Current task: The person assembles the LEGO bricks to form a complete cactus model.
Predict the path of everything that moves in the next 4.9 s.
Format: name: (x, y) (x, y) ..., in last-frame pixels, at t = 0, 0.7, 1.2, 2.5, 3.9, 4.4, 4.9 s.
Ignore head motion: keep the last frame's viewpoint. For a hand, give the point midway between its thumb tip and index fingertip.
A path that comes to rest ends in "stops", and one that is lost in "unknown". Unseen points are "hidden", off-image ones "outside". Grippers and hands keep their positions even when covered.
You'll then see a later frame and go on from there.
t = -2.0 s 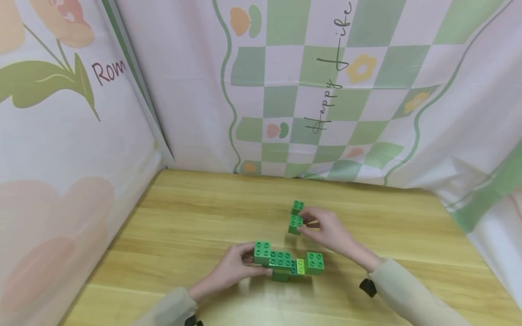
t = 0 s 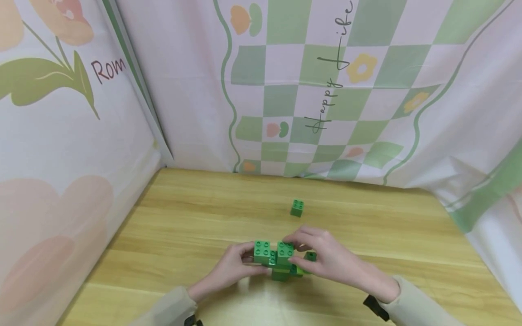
right hand: (298, 252) (298, 255) (298, 256) (316, 212) (311, 206) (310, 207) (313, 212)

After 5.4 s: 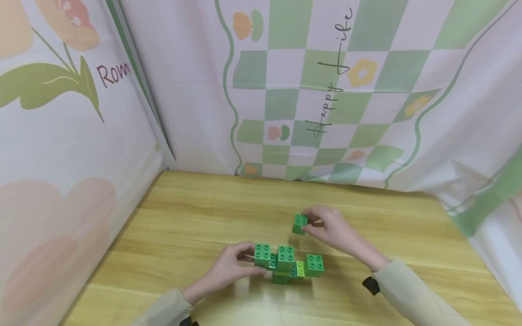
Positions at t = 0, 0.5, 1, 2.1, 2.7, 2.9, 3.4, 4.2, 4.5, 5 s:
green square LEGO brick: (300, 224) (301, 229) (300, 232) (287, 246) stops
right hand: (312, 222) (313, 227) (313, 230) (300, 245) (299, 249) (299, 250) (300, 251) (315, 251) (327, 262) (327, 264)

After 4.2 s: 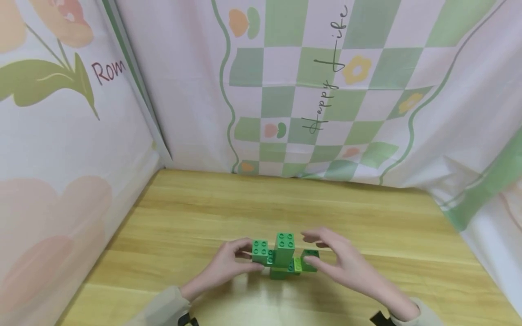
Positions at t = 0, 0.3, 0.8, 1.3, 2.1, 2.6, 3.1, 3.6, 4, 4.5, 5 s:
green LEGO cactus model: (281, 265) (280, 265) (281, 264) (281, 264) (280, 254) (279, 248) (279, 242) stops
green square LEGO brick: (283, 257) (283, 257) (284, 256) (283, 256) (282, 241) (280, 231) (280, 222) (279, 222) (277, 224) stops
green square LEGO brick: (285, 244) (285, 244) (285, 242) (285, 243) (283, 223) (282, 213) (280, 206) (279, 207) (277, 211) (278, 213) (277, 215)
left hand: (273, 259) (269, 256) (268, 252) (271, 256) (272, 244) (272, 236) (271, 229) stops
right hand: (313, 246) (325, 257) (324, 258) (324, 259) (323, 245) (322, 237) (320, 230) (318, 230) (316, 233) (315, 236) (314, 238)

